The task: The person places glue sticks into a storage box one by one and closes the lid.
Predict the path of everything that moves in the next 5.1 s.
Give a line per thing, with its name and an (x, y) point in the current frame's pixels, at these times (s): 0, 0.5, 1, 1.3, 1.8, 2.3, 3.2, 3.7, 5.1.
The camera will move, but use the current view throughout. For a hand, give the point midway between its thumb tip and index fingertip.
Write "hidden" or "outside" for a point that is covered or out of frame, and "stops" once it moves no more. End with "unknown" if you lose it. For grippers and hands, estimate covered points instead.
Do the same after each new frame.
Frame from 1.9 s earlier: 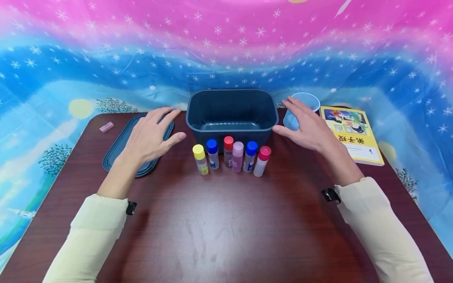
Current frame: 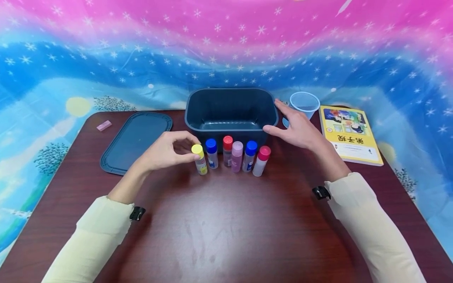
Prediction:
yellow-capped glue stick: (200, 160) (197, 158) (187, 146) (183, 136) (179, 119) (190, 107) (204, 103) (210, 104) (224, 114)
left hand: (201, 152) (195, 148) (181, 131) (171, 120) (164, 103) (173, 92) (200, 87) (211, 89) (227, 102)

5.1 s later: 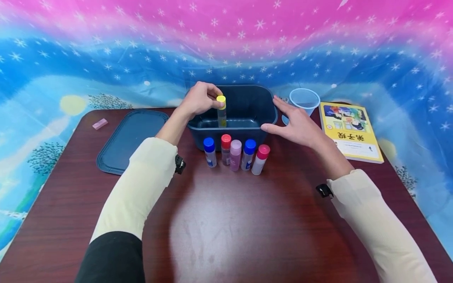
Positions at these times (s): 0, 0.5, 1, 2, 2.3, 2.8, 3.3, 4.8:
left hand: (225, 100) (224, 98) (222, 96) (212, 104) (210, 113) (212, 128) (209, 141) (203, 134)

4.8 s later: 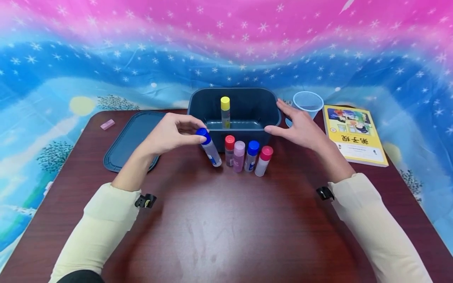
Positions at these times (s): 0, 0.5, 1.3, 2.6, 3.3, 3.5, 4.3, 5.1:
blue-capped glue stick: (210, 148) (202, 136) (200, 111) (219, 112) (224, 120) stops
left hand: (207, 135) (192, 119) (178, 93) (221, 99) (228, 111) (227, 110) stops

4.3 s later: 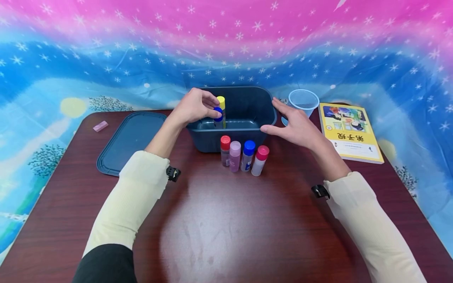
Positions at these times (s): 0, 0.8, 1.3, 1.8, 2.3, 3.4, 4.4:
red-capped clear glue stick: (225, 151) (225, 151) (225, 151) (225, 151) (225, 151) (220, 152) (207, 125)
left hand: (222, 110) (219, 111) (220, 118) (221, 139) (229, 144) (223, 143) (191, 108)

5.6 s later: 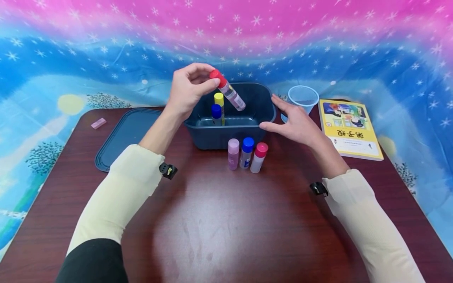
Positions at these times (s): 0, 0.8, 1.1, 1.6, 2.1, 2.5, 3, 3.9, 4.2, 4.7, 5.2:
red-capped clear glue stick: (228, 90) (241, 98) (244, 102) (242, 107) stops
left hand: (219, 75) (244, 84) (248, 89) (247, 94) (247, 95) (247, 97) (247, 94) (243, 95) (241, 102) (241, 122) (238, 138)

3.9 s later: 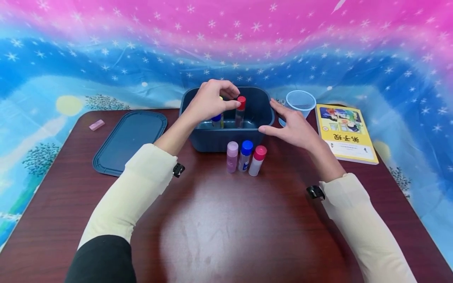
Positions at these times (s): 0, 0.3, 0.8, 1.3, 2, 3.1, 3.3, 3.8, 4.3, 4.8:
pink glue stick: (232, 157) (232, 157) (232, 157) (232, 157) (231, 157) (215, 135) (213, 130) (211, 113) (221, 106) (233, 108)
left hand: (242, 99) (241, 105) (241, 124) (237, 140) (238, 149) (209, 116) (203, 111) (195, 93) (206, 91) (227, 94)

